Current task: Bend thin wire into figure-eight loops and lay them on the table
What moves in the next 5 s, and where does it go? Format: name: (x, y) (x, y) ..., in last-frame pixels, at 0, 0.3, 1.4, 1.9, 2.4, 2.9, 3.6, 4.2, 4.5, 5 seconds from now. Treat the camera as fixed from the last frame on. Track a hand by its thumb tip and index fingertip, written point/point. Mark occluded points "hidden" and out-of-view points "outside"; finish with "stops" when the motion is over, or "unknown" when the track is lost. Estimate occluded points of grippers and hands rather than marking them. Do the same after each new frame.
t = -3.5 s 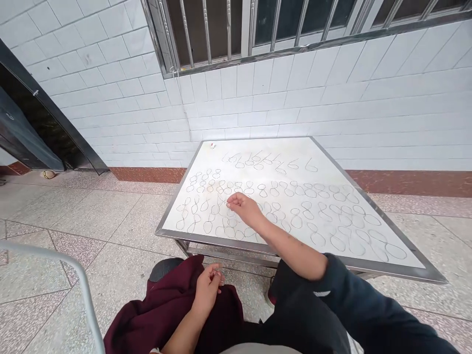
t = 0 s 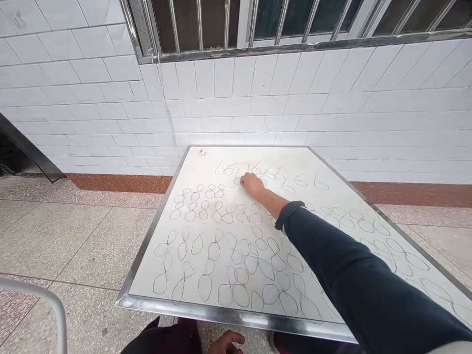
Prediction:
thin looped wire piece: (239, 178) (243, 180) outside outside outside outside outside outside outside outside
right hand: (239, 185)/(240, 182) (246, 183)/(245, 185) outside outside outside outside outside outside outside outside

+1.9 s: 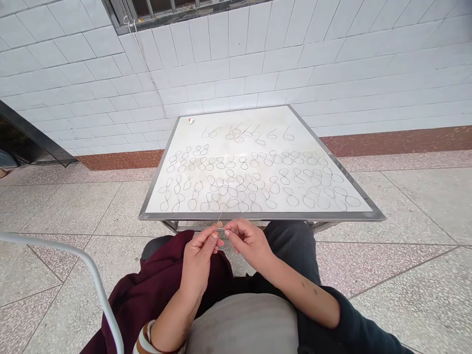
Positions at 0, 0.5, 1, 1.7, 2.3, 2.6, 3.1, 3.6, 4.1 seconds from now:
thin looped wire piece: (221, 228) (221, 232) (223, 237) (226, 239) (223, 237) (223, 239) (226, 246) (229, 248) (230, 249)
left hand: (217, 233)/(219, 225) (218, 233)/(222, 227) (219, 235)/(222, 228) (221, 237)/(222, 231) (217, 235)/(212, 224) (218, 236)/(211, 222) (224, 241)/(217, 223) (232, 249)/(224, 227) (232, 250)/(226, 228)
right hand: (226, 233)/(225, 235) (221, 236)/(223, 238) (223, 239)/(224, 241) (236, 226)/(230, 228) (235, 230)/(232, 233) (240, 227)/(234, 227) (243, 225)/(236, 213) (239, 240)/(225, 245) (240, 242)/(230, 255)

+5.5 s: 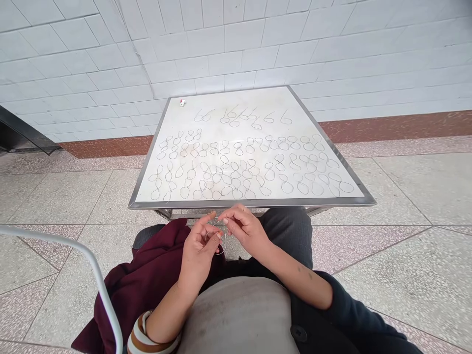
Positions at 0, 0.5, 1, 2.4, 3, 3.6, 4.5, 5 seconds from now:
right hand: (225, 220)/(219, 221) (226, 220)/(220, 221) (226, 223)/(218, 226) (220, 227)/(216, 224) (224, 222)/(213, 225) (222, 225)/(214, 229) (218, 232)/(213, 234) (218, 230)/(214, 230)

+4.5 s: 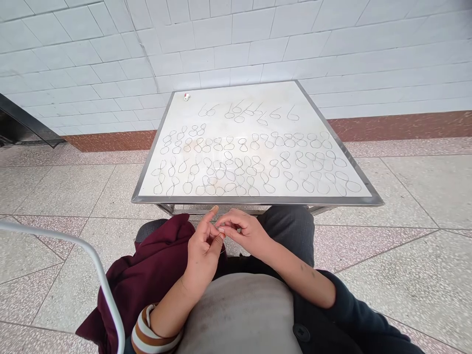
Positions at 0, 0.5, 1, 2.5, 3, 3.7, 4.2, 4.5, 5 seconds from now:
thin looped wire piece: (221, 231) (219, 229) (219, 228) (213, 232) (212, 233) (211, 233) (208, 230) (208, 231) (218, 228)
left hand: (224, 232)/(216, 209) (223, 232)/(215, 209) (221, 230)/(215, 209) (209, 223)/(196, 203) (209, 223)/(197, 206) (206, 224)/(195, 207) (202, 220)/(191, 206) (202, 221)/(191, 207) (220, 225)/(209, 208)
right hand: (221, 227)/(216, 230) (221, 226)/(217, 226) (221, 221)/(214, 221) (216, 229)/(218, 222) (213, 230)/(217, 237) (211, 226)/(213, 233) (210, 229)/(212, 233) (209, 231)/(211, 233) (221, 218)/(218, 217)

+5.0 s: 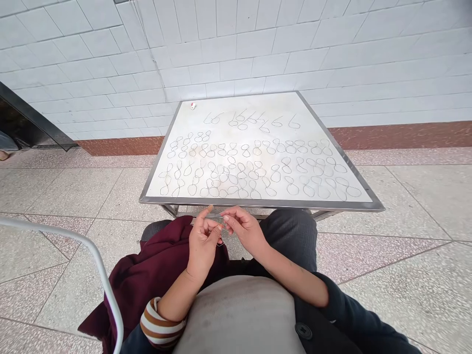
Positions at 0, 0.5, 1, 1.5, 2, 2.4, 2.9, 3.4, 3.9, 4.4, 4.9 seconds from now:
left hand: (223, 224)/(213, 208) (225, 226)/(217, 209) (223, 225)/(215, 212) (214, 221)/(206, 210) (218, 223)/(208, 209) (217, 223)/(209, 209) (212, 221)/(202, 208) stops
right hand: (224, 217)/(222, 216) (227, 215)/(225, 216) (226, 216)/(224, 214) (222, 227)/(222, 229) (223, 226)/(223, 228) (223, 227)/(223, 229) (219, 227)/(218, 230) (221, 228)/(216, 232) (222, 226)/(218, 230) (219, 228)/(215, 229) (219, 230)/(215, 233)

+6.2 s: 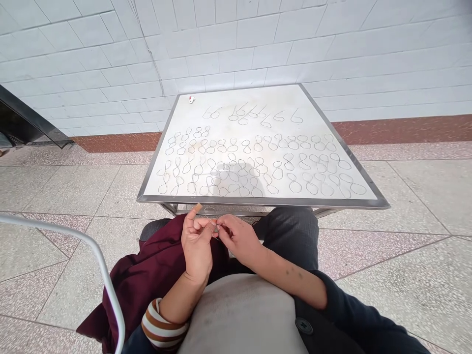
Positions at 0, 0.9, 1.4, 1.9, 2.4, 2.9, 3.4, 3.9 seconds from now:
left hand: (213, 220)/(200, 207) (212, 219)/(199, 207) (223, 230)/(219, 221) (222, 231)/(221, 221) (220, 226)/(220, 217) (213, 220)/(213, 213) (217, 223)/(209, 209) (217, 223)/(208, 209)
right hand: (220, 227)/(218, 232) (215, 224)/(216, 229) (220, 225)/(211, 222) (220, 228)/(219, 222) (219, 225)/(219, 222) (221, 218)/(223, 218) (219, 218)/(222, 218) (219, 219)/(220, 220)

